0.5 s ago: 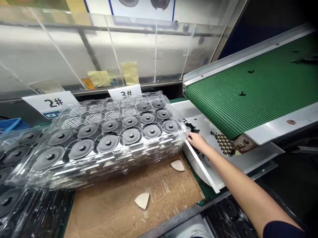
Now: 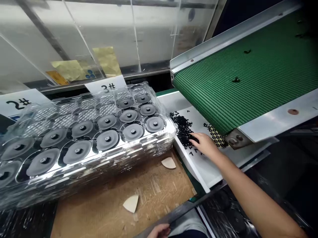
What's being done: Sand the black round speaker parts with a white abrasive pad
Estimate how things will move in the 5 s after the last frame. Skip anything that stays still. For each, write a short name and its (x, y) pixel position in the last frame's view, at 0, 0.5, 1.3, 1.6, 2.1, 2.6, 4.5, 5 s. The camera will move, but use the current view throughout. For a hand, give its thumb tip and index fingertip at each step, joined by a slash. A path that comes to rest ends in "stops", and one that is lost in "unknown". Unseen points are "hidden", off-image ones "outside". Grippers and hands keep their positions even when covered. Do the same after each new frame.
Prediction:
black round speaker part: (194, 139) (209, 174) outside outside outside outside outside outside
white triangular abrasive pad: (131, 204) (131, 204) (131, 204) (131, 204) (131, 204) (131, 204) hidden (148, 210)
right hand: (189, 139)/(189, 135) (199, 175)/(190, 162) outside outside outside outside outside (145, 220)/(142, 209)

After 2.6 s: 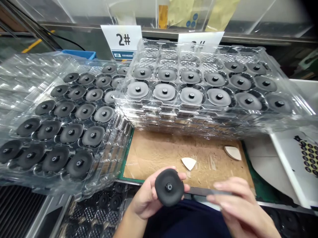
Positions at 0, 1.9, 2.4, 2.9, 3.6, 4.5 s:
black round speaker part: (169, 187) (222, 211) (195, 178) (194, 182) (212, 190) (199, 166)
white triangular abrasive pad: (189, 163) hidden (200, 173) (204, 205) (210, 193) (204, 183)
left hand: (158, 196)/(175, 170) (225, 205)/(217, 183) (190, 184)/(188, 163) (205, 195)/(190, 166) (220, 205)/(208, 176) (199, 171)/(191, 153)
right hand: (215, 205)/(210, 202) (226, 191)/(204, 187) (202, 178)/(197, 169) (205, 195)/(195, 198) (218, 194)/(207, 197) (213, 176)/(203, 176)

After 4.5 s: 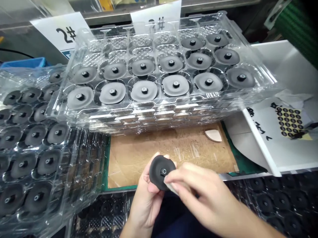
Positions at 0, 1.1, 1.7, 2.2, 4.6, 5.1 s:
black round speaker part: (162, 172) (150, 183) (164, 219) outside (170, 220) (172, 220)
white triangular abrasive pad: (171, 187) (179, 177) outside outside (185, 181) (179, 179)
left hand: (157, 181)/(158, 156) (141, 199)/(143, 165) outside/(158, 180) (183, 234)/(187, 194) (168, 233)/(173, 188) (175, 231)/(175, 185)
right hand: (175, 181)/(166, 182) (176, 181)/(168, 174) outside outside (188, 176)/(180, 169) (175, 215)/(157, 208)

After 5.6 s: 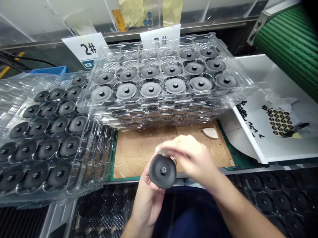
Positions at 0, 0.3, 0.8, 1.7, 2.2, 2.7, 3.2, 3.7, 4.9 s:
black round speaker part: (159, 170) (154, 164) (156, 168) (166, 181) (161, 165) (158, 179) (163, 172) hidden (165, 185)
white triangular abrasive pad: (174, 166) (171, 166) (160, 173) (175, 161) (180, 157) (155, 170) hidden hidden (170, 152)
right hand: (169, 155)/(159, 157) (172, 160)/(167, 160) (158, 171)/(147, 171) (169, 159)/(155, 163) (178, 158)/(172, 155) (165, 173)/(153, 168) (181, 166)/(165, 163) (174, 160)/(159, 168) (179, 187)/(169, 176)

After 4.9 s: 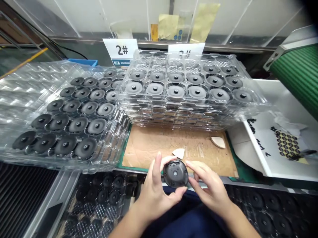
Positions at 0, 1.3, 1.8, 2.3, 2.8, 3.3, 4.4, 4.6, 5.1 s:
black round speaker part: (175, 174) (183, 57) (194, 66) stops
black round speaker part: hidden (257, 137) (257, 137) (297, 139) (191, 176) (164, 167) (171, 144) (177, 144) (196, 147)
white triangular abrasive pad: (178, 153) (178, 153) (178, 153) (178, 153) (178, 153) (178, 153) (177, 147) (180, 151) (205, 152)
left hand: (179, 186)/(157, 154) (209, 47)/(201, 51) unknown

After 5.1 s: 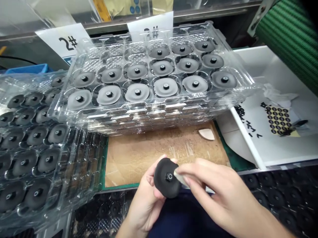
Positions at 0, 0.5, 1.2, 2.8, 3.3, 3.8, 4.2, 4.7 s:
black round speaker part: (167, 177) (181, 201) (164, 169) (170, 195) (168, 195) (166, 195) (151, 167) (152, 181)
white triangular abrasive pad: (181, 178) (183, 166) (184, 157) (190, 176) (169, 176) (172, 170) (173, 168) (146, 166)
left hand: (165, 189)/(166, 159) (174, 197)/(177, 164) (155, 172)/(161, 154) (157, 203)/(170, 171) unknown
right hand: (185, 179)/(173, 177) (184, 177)/(168, 182) (185, 156)/(181, 152) (197, 184)/(184, 175) (173, 182)/(157, 184) (163, 175)/(148, 180) (174, 165)/(169, 163) (154, 172)/(143, 169)

